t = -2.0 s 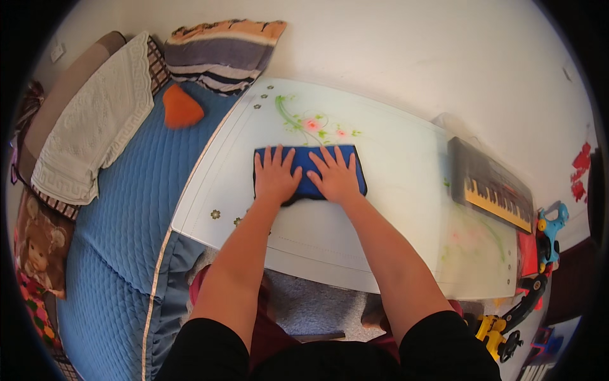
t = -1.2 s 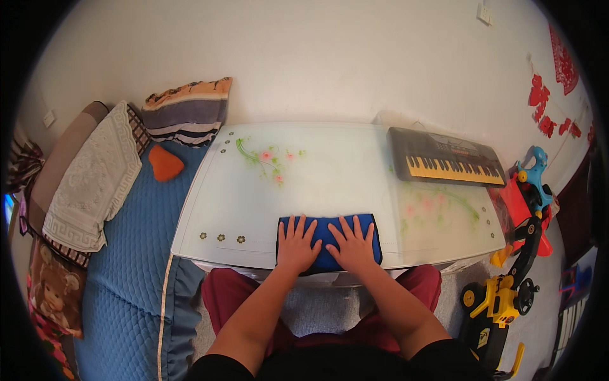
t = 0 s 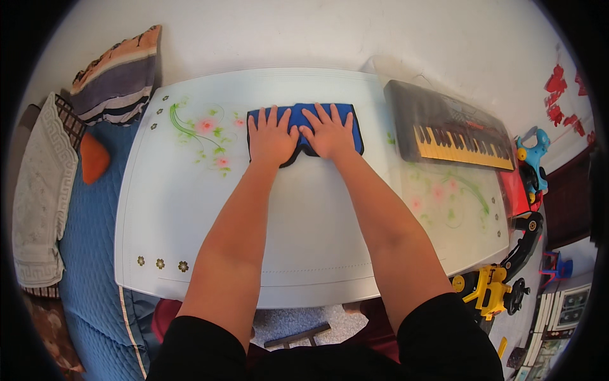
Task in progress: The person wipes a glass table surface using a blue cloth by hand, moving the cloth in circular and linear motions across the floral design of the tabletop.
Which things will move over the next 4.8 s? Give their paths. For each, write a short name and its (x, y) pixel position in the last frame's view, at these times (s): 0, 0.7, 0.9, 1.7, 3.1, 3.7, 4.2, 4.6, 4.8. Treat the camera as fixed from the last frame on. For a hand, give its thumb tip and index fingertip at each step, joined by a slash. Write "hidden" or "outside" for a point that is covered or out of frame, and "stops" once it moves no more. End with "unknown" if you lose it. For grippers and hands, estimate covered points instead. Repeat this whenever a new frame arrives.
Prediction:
blue cloth with black trim: (304, 131) (312, 235) (307, 250) (278, 176) (283, 213) (284, 237) (274, 183) (267, 143) (264, 125)
left hand: (293, 127)/(286, 110) (299, 231)/(292, 204) (295, 247)/(287, 219) (265, 170)/(259, 147) (271, 209)/(262, 184) (272, 236)/(263, 211) (262, 177)/(254, 154) (255, 136)/(248, 118) (252, 118)/(245, 103)

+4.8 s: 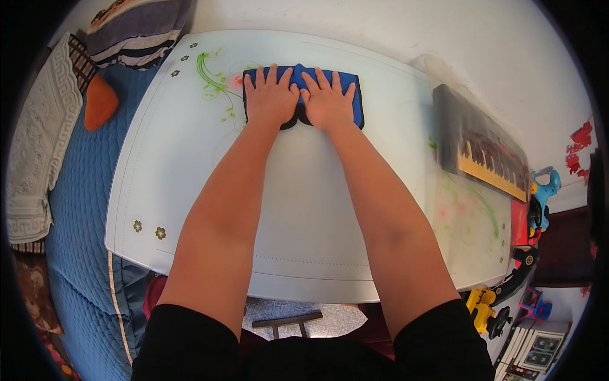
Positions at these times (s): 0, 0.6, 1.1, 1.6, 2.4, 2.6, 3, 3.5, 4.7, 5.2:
blue cloth with black trim: (303, 95) (303, 149) (306, 222) (308, 214) (308, 116) (308, 102) (308, 108) (310, 188) (309, 158) (310, 98)
left hand: (292, 86)/(286, 68) (294, 139)/(287, 115) (296, 216)/(290, 188) (297, 210)/(288, 179) (297, 107)/(291, 86) (298, 93)/(292, 74) (297, 100)/(289, 80) (297, 180)/(289, 151) (299, 148)/(295, 124) (300, 89)/(295, 72)
right hand: (305, 90)/(307, 73) (306, 146)/(309, 121) (307, 223)/(311, 195) (309, 218)/(315, 188) (309, 114)/(312, 93) (309, 98)/(312, 80) unknown

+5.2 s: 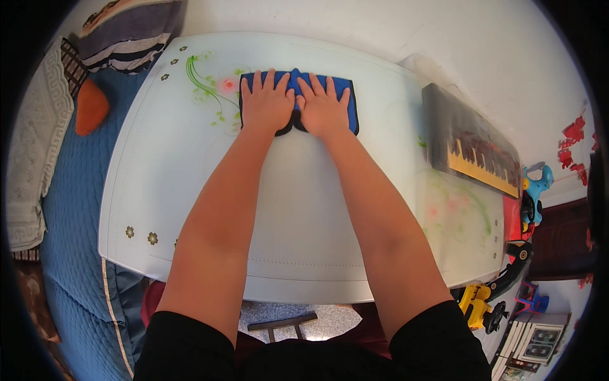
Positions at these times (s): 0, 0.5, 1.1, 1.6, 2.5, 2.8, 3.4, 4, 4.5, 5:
blue cloth with black trim: (299, 101) (300, 101) (304, 190) (301, 247) (296, 127) (297, 105) (303, 151) (315, 216) (300, 229) (276, 214)
left hand: (289, 91)/(283, 75) (289, 92)/(282, 74) (289, 186)/(279, 155) (285, 242)/(277, 211) (285, 118)/(279, 97) (285, 97)/(279, 78) (291, 143)/(281, 118) (286, 223)/(289, 189) (243, 195)/(249, 178) (213, 167)/(208, 147)
right hand: (300, 97)/(302, 79) (302, 97)/(305, 79) (309, 193)/(317, 163) (303, 251)/(312, 221) (298, 125)/(300, 103) (299, 101)/(301, 82) (304, 148)/(311, 123) (349, 204)/(364, 181) (332, 197)/(336, 186) (250, 217)/(262, 181)

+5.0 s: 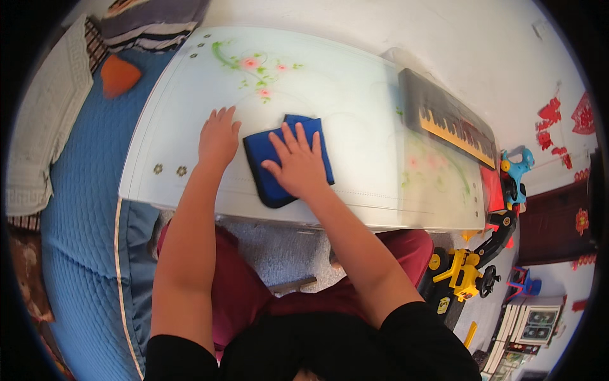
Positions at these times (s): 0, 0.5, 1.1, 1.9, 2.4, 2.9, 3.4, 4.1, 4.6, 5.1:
blue cloth with black trim: (287, 160) (367, 94) (374, 97) (347, 184) (338, 92) (339, 74) (348, 168) (333, 159) (343, 157) (353, 154)
left hand: (236, 124)/(232, 110) (245, 134)/(232, 115) (250, 123)/(235, 105) (269, 139)/(260, 117) (294, 178)/(291, 141) (303, 194)/(292, 142) (294, 186)/(292, 134) (304, 149)/(297, 126) (330, 118)/(335, 118) (301, 133)/(297, 132)
right hand: (266, 162)/(277, 134) (353, 85)/(363, 77) (360, 88)/(371, 80) (328, 179)/(341, 157) (323, 83)/(336, 74) (324, 68)/(332, 59) (332, 167)/(338, 144) (312, 158)/(317, 135) (364, 148)/(366, 142) (399, 134)/(388, 134)

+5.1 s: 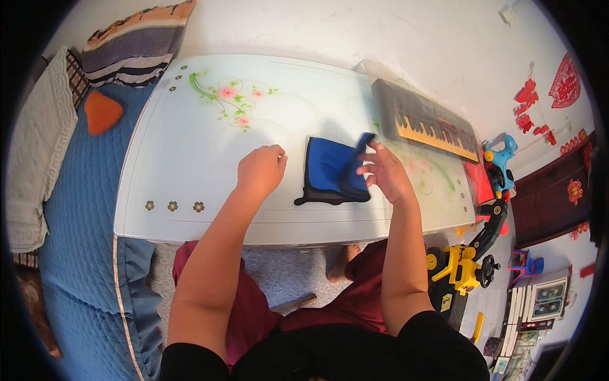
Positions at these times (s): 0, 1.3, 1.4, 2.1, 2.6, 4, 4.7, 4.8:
blue cloth with black trim: (337, 171) (282, 152) (286, 160) (332, 139) (219, 173) hidden (169, 191) (168, 183)
left hand: (284, 157)/(281, 156) (270, 152)/(267, 142) (271, 153)/(269, 143) (255, 182)/(250, 167) (235, 141)/(224, 128) unknown
right hand: (379, 146)/(369, 147) (256, 162)/(251, 137) (258, 170)/(252, 145) (313, 133)/(324, 117) (217, 168)/(211, 150) (307, 167)/(318, 148) (302, 162)/(313, 145) (303, 164)/(313, 147)

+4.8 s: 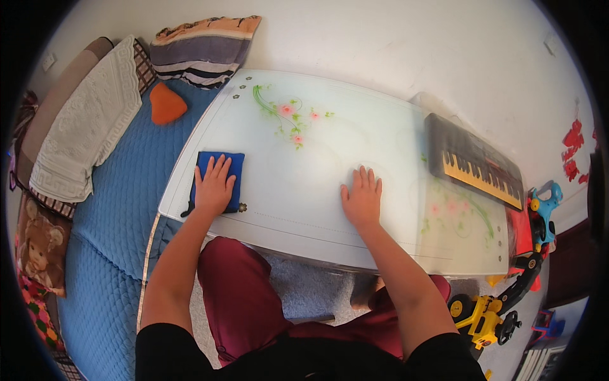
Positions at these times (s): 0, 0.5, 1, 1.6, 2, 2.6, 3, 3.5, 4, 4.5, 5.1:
blue cloth with black trim: (216, 182) (231, 129) (319, 135) (334, 204) (338, 201) (347, 138) (353, 174) (383, 233) (399, 170) (392, 180) (345, 234)
left hand: (232, 177)/(227, 159) (247, 122)/(239, 110) (338, 133)/(332, 119) (350, 216)/(350, 190) (296, 178)/(292, 160) stops
right hand: (344, 187)/(358, 172) (347, 193)/(359, 176) (351, 190)/(360, 173) (347, 196)/(342, 184) (319, 202)/(331, 177) (334, 134)/(344, 121) (341, 175)/(349, 156) (377, 229)/(391, 213) (390, 162)/(401, 150) (383, 173)/(394, 158) (327, 236)/(334, 209)

